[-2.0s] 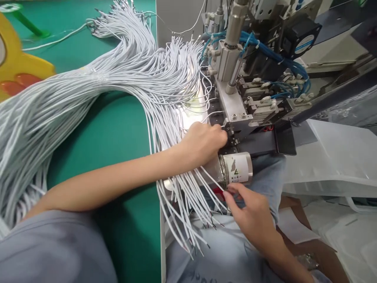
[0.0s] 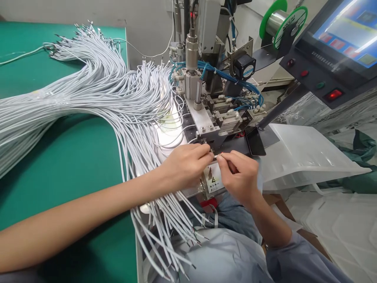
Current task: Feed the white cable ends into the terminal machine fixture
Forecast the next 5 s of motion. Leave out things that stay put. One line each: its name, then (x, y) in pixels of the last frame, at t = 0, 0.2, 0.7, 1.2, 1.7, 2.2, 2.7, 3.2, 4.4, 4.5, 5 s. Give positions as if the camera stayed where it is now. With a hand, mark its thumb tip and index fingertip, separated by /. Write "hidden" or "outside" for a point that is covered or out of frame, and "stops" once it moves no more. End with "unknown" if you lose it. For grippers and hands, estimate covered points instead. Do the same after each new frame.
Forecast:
white cable: (215, 158) (215, 158) (210, 151) (212, 151) (211, 151) (205, 152) (208, 154) (209, 155) (192, 141) stops
white cable: hidden hidden hidden hidden hidden hidden hidden (197, 198) (226, 171) (225, 170) (224, 168)
left hand: (210, 158)/(209, 163) (210, 158)/(210, 162) (199, 154)/(201, 157) (200, 158)/(206, 155) (202, 157)/(207, 153) (190, 161)/(190, 164) (188, 163)/(190, 167) (188, 160)/(192, 165) (222, 172)/(228, 179) (222, 171)/(226, 179) (219, 170)/(221, 177)
right hand: (219, 158)/(216, 164) (219, 157)/(221, 169) (218, 149)/(216, 153) (214, 149)/(216, 155) (213, 146)/(213, 149) (212, 147)/(216, 155) (215, 191)/(213, 193) (210, 205)/(204, 199) (229, 170)/(225, 171) (227, 170)/(224, 171) (226, 167)/(224, 173)

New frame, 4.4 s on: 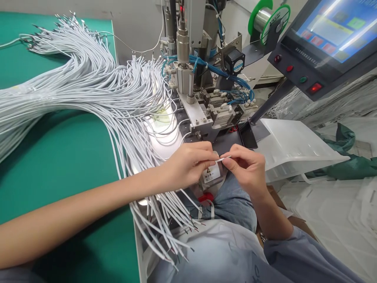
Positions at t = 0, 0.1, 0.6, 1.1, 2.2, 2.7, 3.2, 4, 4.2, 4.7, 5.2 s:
white cable: (219, 160) (218, 159) (217, 157) (211, 151) (205, 143) (199, 144) (191, 137) (187, 134) stops
white cable: hidden hidden hidden hidden hidden hidden hidden (217, 148) (216, 148) (213, 147) (208, 148)
left hand: (215, 160)/(221, 167) (215, 160)/(219, 168) (212, 160)/(215, 167) (205, 155)/(207, 158) (194, 153)/(201, 148) (183, 154)/(183, 158) (182, 145)/(184, 151) (210, 150)/(215, 155) (209, 151)/(216, 156) (207, 152)/(210, 157) (206, 152)/(206, 158)
right hand: (221, 159)/(218, 160) (220, 159)/(217, 161) (218, 156)/(217, 162) (215, 150)/(216, 161) (206, 140)/(210, 148) (213, 139)/(216, 147) (187, 210)/(183, 204) (215, 153)/(215, 151) (218, 152)/(214, 149) (215, 148)/(210, 151) (212, 145)/(209, 152)

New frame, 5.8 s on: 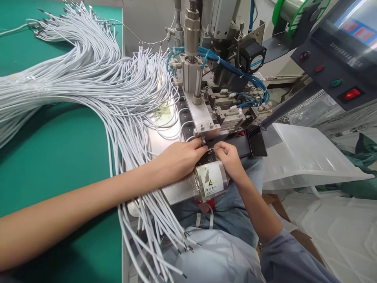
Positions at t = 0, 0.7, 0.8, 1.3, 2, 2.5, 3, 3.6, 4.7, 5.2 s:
white cable: (210, 149) (203, 152) (204, 152) (200, 139) (186, 124) stops
white cable: hidden hidden hidden hidden (224, 166) (219, 160) (213, 157) (214, 153) (210, 150) (209, 151)
left hand: (192, 156)/(202, 151) (186, 161)/(183, 166) (185, 161)/(183, 166) (189, 149)/(191, 156) (218, 167)/(223, 168) (212, 162)/(215, 167) (207, 158)/(202, 166) (205, 157)/(208, 161) (200, 156)/(204, 155) (194, 158)/(198, 159)
right hand: (213, 146)/(215, 154) (211, 144)/(215, 153) (215, 145)/(218, 153) (181, 224)/(176, 220) (225, 166)/(231, 161) (223, 159)/(219, 164) (219, 155)/(212, 156) (219, 149)/(215, 157) (213, 146)/(214, 153) (210, 145)/(215, 153)

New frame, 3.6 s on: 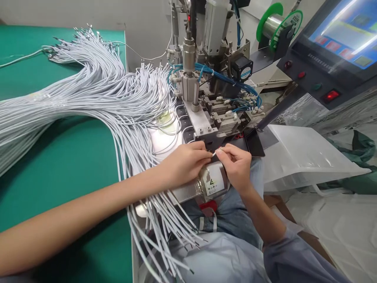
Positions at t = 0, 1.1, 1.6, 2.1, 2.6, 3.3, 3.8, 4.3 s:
white cable: (214, 154) (210, 153) (209, 153) (193, 144) stops
white cable: hidden hidden hidden hidden (213, 194) (217, 156) (213, 158) (213, 156)
left hand: (206, 158)/(209, 163) (201, 159)/(205, 157) (196, 161)/(199, 161) (180, 153)/(183, 159) (227, 184)/(230, 179) (213, 158)/(220, 162) (211, 159)/(210, 166) (208, 157)/(208, 163)
right hand: (219, 150)/(215, 158) (213, 149)/(214, 155) (210, 147)/(215, 155) (220, 180)/(217, 184) (212, 196)/(213, 196) (222, 154)/(217, 154) (219, 155)/(212, 159) (217, 154)/(211, 158)

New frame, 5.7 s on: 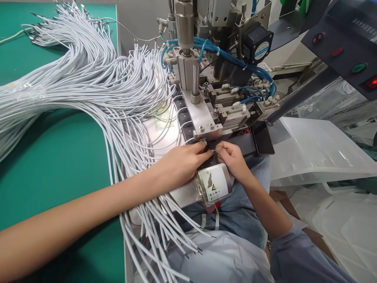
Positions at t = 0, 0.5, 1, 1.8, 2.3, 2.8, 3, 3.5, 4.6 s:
white cable: (213, 153) (213, 152) (213, 151) (211, 152) (205, 154) (195, 142) (191, 142) stops
white cable: hidden hidden hidden hidden hidden (196, 212) (197, 210) (225, 166) (215, 157)
left hand: (197, 159)/(210, 154) (197, 159)/(209, 153) (199, 161)/(208, 157) (203, 160)/(207, 158) (187, 164)/(185, 169) (183, 152)/(184, 155) (205, 168)/(206, 169) (217, 167)/(221, 174) (204, 158)/(205, 161)
right hand: (215, 147)/(219, 155) (215, 147)/(218, 156) (217, 147)/(215, 150) (216, 147)/(219, 156) (215, 145)/(219, 155) (207, 215)/(204, 209) (209, 216)/(202, 214) (223, 169)/(225, 165) (220, 158)/(214, 163)

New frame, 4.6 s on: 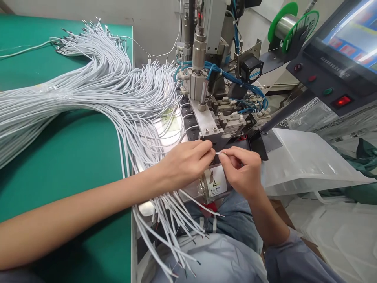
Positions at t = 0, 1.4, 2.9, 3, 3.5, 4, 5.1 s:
white cable: (217, 153) (215, 152) (198, 142) (199, 143) (195, 143) stops
white cable: hidden hidden (207, 209) (206, 210) (231, 175) (229, 172) (226, 171)
left hand: (208, 155)/(208, 158) (202, 160)/(210, 155) (186, 151)/(187, 153) (191, 154)/(192, 158) (224, 175)/(228, 179) (220, 173)/(227, 181) (221, 174)/(222, 181)
right hand: (221, 156)/(216, 161) (215, 148)/(220, 157) (224, 190)/(222, 193) (213, 210)/(211, 208) (233, 177)/(234, 174) (231, 172)/(226, 173) (228, 169)/(221, 170)

